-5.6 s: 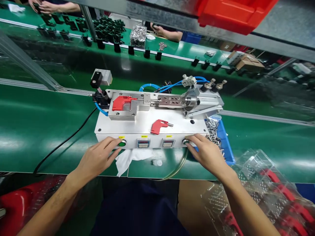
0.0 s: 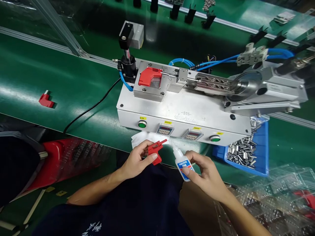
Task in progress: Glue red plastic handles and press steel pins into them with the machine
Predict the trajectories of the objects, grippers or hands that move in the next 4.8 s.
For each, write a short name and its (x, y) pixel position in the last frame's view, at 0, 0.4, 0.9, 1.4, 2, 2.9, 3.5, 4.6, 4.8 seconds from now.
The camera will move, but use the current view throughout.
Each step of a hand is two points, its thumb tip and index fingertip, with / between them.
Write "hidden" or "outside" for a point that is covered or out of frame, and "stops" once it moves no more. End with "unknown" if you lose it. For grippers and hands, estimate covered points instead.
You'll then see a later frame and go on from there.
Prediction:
white glue bottle: (183, 164) (175, 163) (180, 166) (179, 167) (179, 166) (178, 166) (179, 166) (186, 156) (177, 155)
right hand: (180, 163)/(186, 169) (172, 162)/(181, 167) (176, 164)/(187, 171) (176, 165)/(187, 172) (176, 165)/(187, 172) (176, 165)/(186, 171) (176, 164)/(186, 171) (181, 157)/(181, 151) (179, 156)/(174, 151)

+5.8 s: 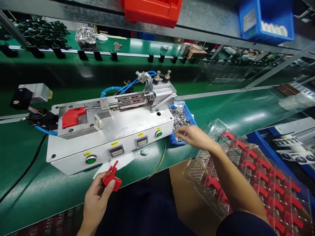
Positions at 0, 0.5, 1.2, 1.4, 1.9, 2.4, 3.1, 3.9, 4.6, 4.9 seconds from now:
red plastic handle: (72, 117) (72, 117) (72, 117) (72, 117) (72, 117) (72, 117) (72, 117) (126, 118) (133, 117) (133, 117)
red plastic handle: (112, 178) (112, 178) (111, 177) (111, 177) (113, 176) (116, 169) (107, 174) (81, 109) (88, 104) (86, 105)
steel pin: hidden hidden hidden (175, 128) (176, 123) (140, 125) (88, 103) hidden hidden hidden
left hand: (113, 179)/(110, 173) (113, 179)/(110, 174) (111, 178)/(110, 173) (111, 177)/(109, 172) (111, 176)/(111, 172) (108, 172)/(113, 168) (97, 178)/(104, 175) (56, 119)/(63, 105) (69, 107)/(73, 112) (69, 116)/(72, 113)
right hand: (176, 134)/(174, 136) (177, 130)/(174, 131) (176, 128)/(176, 127) (176, 129)/(174, 128) (177, 125)/(175, 124) (137, 122)/(142, 122) (86, 101)/(89, 106) (130, 114)/(128, 115) (137, 114)/(135, 114) (141, 116)/(138, 114)

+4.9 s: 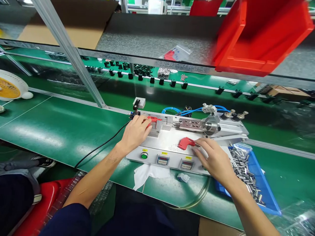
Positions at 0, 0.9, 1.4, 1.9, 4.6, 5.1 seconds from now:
red plastic handle: (185, 143) (184, 145) (180, 143) (159, 175) hidden (75, 138)
red plastic handle: (153, 119) (146, 122) stops
left hand: (148, 125)/(149, 123) (144, 159)/(145, 156) (146, 178)/(151, 176) (164, 178)/(167, 174) unknown
right hand: (196, 147)/(192, 143) (209, 167)/(207, 168) (188, 145)/(186, 143) (172, 176)/(171, 170) outside outside/(240, 203)

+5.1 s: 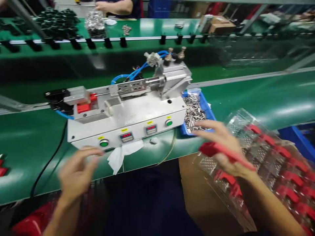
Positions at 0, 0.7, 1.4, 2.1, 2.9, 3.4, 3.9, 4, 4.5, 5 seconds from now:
red plastic handle: (219, 152) (113, 158) (122, 156) stops
white glue bottle: (154, 140) (153, 137) (145, 160) (140, 154) stops
right hand: (217, 153)/(192, 136) (153, 141)/(155, 136) (144, 165)/(141, 162) (134, 157)/(143, 158) (138, 156)/(151, 159) (136, 155)/(151, 159) (135, 155)/(150, 159) stops

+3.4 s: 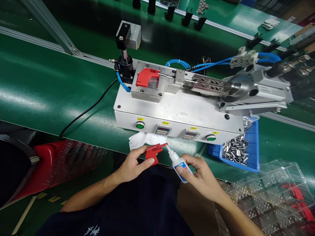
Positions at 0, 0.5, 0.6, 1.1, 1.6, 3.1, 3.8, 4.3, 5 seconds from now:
white glue bottle: (180, 165) (180, 165) (179, 164) (179, 164) (178, 164) (181, 162) (178, 157) (180, 149) (185, 155)
left hand: (155, 158)/(157, 153) (154, 157)/(157, 152) (154, 157)/(156, 152) (154, 157)/(157, 151) (154, 157)/(157, 150) (154, 159)/(156, 156) (151, 152)/(155, 156) (149, 153)/(151, 149) (155, 160)/(151, 147)
right hand: (174, 163)/(184, 173) (174, 163)/(183, 173) (174, 163)/(183, 172) (173, 163)/(183, 173) (173, 163)/(182, 172) (177, 162)/(176, 160) (175, 158)/(174, 154) (180, 151)/(177, 148) (241, 153)/(233, 152)

